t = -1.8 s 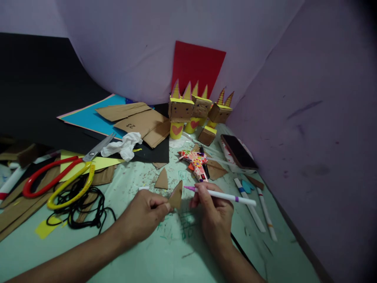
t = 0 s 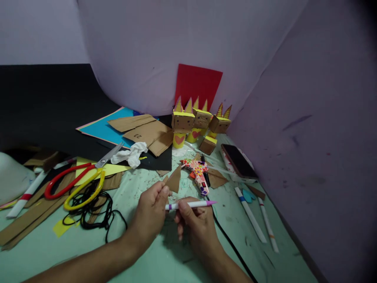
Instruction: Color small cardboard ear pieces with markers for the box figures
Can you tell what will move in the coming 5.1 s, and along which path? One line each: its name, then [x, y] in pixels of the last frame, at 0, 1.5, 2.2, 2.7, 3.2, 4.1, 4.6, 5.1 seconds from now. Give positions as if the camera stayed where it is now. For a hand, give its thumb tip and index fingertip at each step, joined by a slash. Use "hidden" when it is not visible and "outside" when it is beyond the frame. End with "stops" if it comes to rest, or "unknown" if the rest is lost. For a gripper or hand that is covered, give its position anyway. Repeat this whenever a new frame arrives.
small cardboard ear piece: [174, 180] [180, 199] [180, 199] [180, 199] [180, 200] [180, 201] stops
purple and pink double-ended marker: [190, 205] [204, 201] [210, 210] [205, 212] [204, 212] [211, 207] [216, 207] [216, 205]
left hand: [173, 188]/[171, 199] [177, 208]/[172, 218] stops
right hand: [178, 201]/[173, 212] [188, 192]/[189, 184] [192, 206]/[186, 204] [188, 209]/[181, 207] [188, 209]/[182, 206] [194, 204]/[188, 200] [198, 202]/[193, 197] [199, 199]/[194, 196]

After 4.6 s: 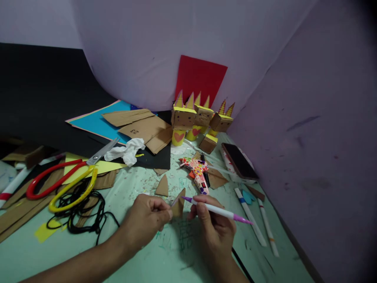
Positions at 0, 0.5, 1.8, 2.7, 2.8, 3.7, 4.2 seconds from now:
small cardboard ear piece: [178, 204] [178, 205] hidden hidden hidden [153, 198] [153, 198]
purple and pink double-ended marker: [217, 211] [218, 209] [212, 204] [199, 210] [198, 210] [179, 217] [188, 214]
white cap for purple marker tip: hidden hidden hidden [174, 219] [167, 221] [184, 234] [195, 242]
white cap for pink marker tip: [146, 190] [146, 190] [146, 190] [146, 190] [147, 190] [157, 187] [159, 202]
left hand: [173, 211]/[170, 221] [174, 212]/[170, 221] [166, 212]/[160, 224] [173, 214]/[173, 233] [164, 195]/[160, 212] [155, 184]/[160, 188] [163, 204]/[163, 205]
right hand: [198, 205]/[193, 199] [199, 201]/[194, 198] [202, 198]/[192, 199] [184, 208]/[176, 210] [190, 205]/[180, 212] [177, 215]/[161, 218] [185, 209]/[169, 211]

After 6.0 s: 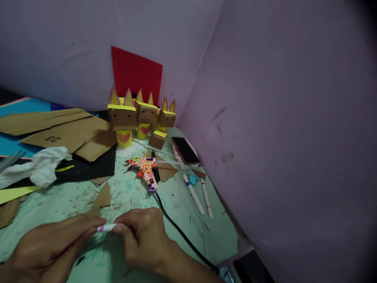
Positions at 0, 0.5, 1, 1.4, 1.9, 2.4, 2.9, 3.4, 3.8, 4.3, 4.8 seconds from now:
small cardboard ear piece: [94, 210] [94, 210] [94, 210] [94, 210] [94, 210] [94, 210] [94, 210] [92, 218] [102, 220] [109, 214] [111, 216]
purple and pink double-ended marker: [112, 228] [213, 188] [206, 190] [206, 202] stops
red and yellow double-ended marker: [207, 198] [207, 198] [207, 198] [213, 210] [121, 258] [139, 238] [136, 210] [143, 198] [135, 205] [168, 186] [150, 206]
white cap for pink marker tip: [97, 230] [208, 176] hidden hidden hidden hidden hidden hidden hidden hidden hidden
white cap for red marker tip: hidden hidden hidden [201, 183] [103, 250] [59, 203] [52, 208] [44, 214] stops
white cap for yellow marker tip: [210, 213] [210, 213] [216, 222] [222, 233] [204, 233] [178, 233] [140, 233] [155, 210] [149, 213] [184, 187] [172, 203]
right hand: [115, 229]/[108, 232] [215, 205]/[207, 187] [208, 200]/[208, 203] [212, 208]/[211, 219] [129, 257]/[130, 270] [133, 238]/[139, 258] [129, 192]/[128, 191] [118, 193]/[127, 187] [103, 211]/[118, 196] [145, 183]/[141, 181] [128, 206]/[121, 211]

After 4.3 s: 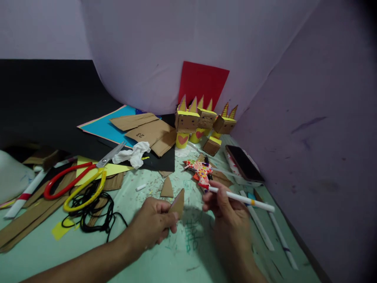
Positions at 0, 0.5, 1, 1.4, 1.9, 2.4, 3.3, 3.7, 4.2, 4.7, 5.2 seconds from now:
small cardboard ear piece: [177, 204] [179, 207] [180, 208] [180, 208] [180, 208] [180, 208] [180, 209] [179, 209] [178, 208] [167, 223] [167, 223]
red and yellow double-ended marker: [239, 198] [220, 213] [213, 213] [217, 213] [217, 214] [224, 211] [234, 212] [233, 209] [226, 196] [197, 245] hidden
white cap for yellow marker tip: [265, 207] [251, 220] [242, 220] [246, 221] [243, 223] [248, 220] [261, 222] [260, 218] [248, 193] [172, 205] [161, 195]
left hand: [184, 211]/[174, 229] [183, 214]/[172, 231] [181, 216]/[171, 230] [180, 217]/[170, 231] [181, 217]/[169, 231] [182, 217]/[169, 228] [183, 219]/[171, 229] [183, 218]/[173, 228] [185, 211]/[168, 228] [172, 206]/[183, 200] [141, 170]/[133, 186]
right hand: [215, 188]/[206, 184] [200, 205]/[193, 207] [193, 209]/[188, 207] [195, 206]/[190, 205] [196, 204]/[190, 203] [199, 201]/[193, 200] [207, 201]/[199, 202] [207, 199]/[199, 199] [210, 189]/[200, 195] [189, 233]/[198, 256] [200, 276]/outside

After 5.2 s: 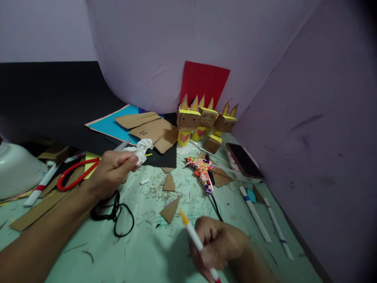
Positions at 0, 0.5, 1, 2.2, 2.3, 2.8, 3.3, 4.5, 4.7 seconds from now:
red and yellow double-ended marker: [199, 244] [211, 197] [191, 203] [194, 199] [191, 202] [181, 205] [186, 202] [181, 198] [180, 203]
white cap for red marker tip: [145, 182] [145, 182] [145, 182] hidden hidden [165, 182] [164, 182] [172, 193] [172, 196]
white cap for yellow marker tip: [165, 191] [156, 185] [148, 180] stops
left hand: [145, 164]/[138, 180] [156, 183]/[158, 190] [167, 220]/[165, 213] [148, 182]/[150, 186] [152, 180]/[153, 184] [169, 177]/[166, 174] [169, 177]/[166, 174] [170, 188]/[169, 193] [170, 191]/[171, 201]
right hand: [198, 253]/[204, 271] [196, 188]/[194, 183] [185, 210]/[181, 188] [192, 194]/[189, 188] [186, 199]/[183, 193] [179, 210]/[170, 200] [182, 205]/[175, 197] [188, 208]/[177, 194] [184, 211]/[173, 201]

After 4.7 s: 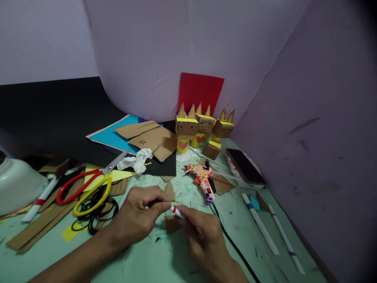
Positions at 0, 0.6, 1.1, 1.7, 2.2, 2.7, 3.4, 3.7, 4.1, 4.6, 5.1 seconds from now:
small cardboard ear piece: [173, 224] [178, 221] [178, 204] [179, 208] [180, 205] [181, 207] [181, 209] stops
red and yellow double-ended marker: [180, 215] [217, 194] [203, 202] [227, 200] [224, 229] [223, 219] [215, 230] [220, 227] [216, 230] [218, 227] [223, 224]
white cap for red marker tip: [171, 208] [228, 179] [217, 216] [246, 214] [250, 252] [252, 228] [242, 245] [247, 243] [242, 245] [245, 242] [250, 242]
left hand: [169, 202]/[170, 213] [170, 225]/[173, 226] [184, 208]/[174, 213] [183, 209]/[178, 225] [183, 210]/[177, 226] [183, 215]/[177, 227] [183, 216]/[175, 230] stops
right hand: [185, 223]/[172, 213] [218, 189]/[212, 187] [188, 203]/[200, 196] [218, 192]/[216, 200] [199, 210]/[199, 206] [197, 211]/[197, 213] [189, 215]/[191, 219] [194, 211]/[195, 216] [189, 215]/[191, 219] [193, 212]/[194, 216] [197, 209]/[198, 211]

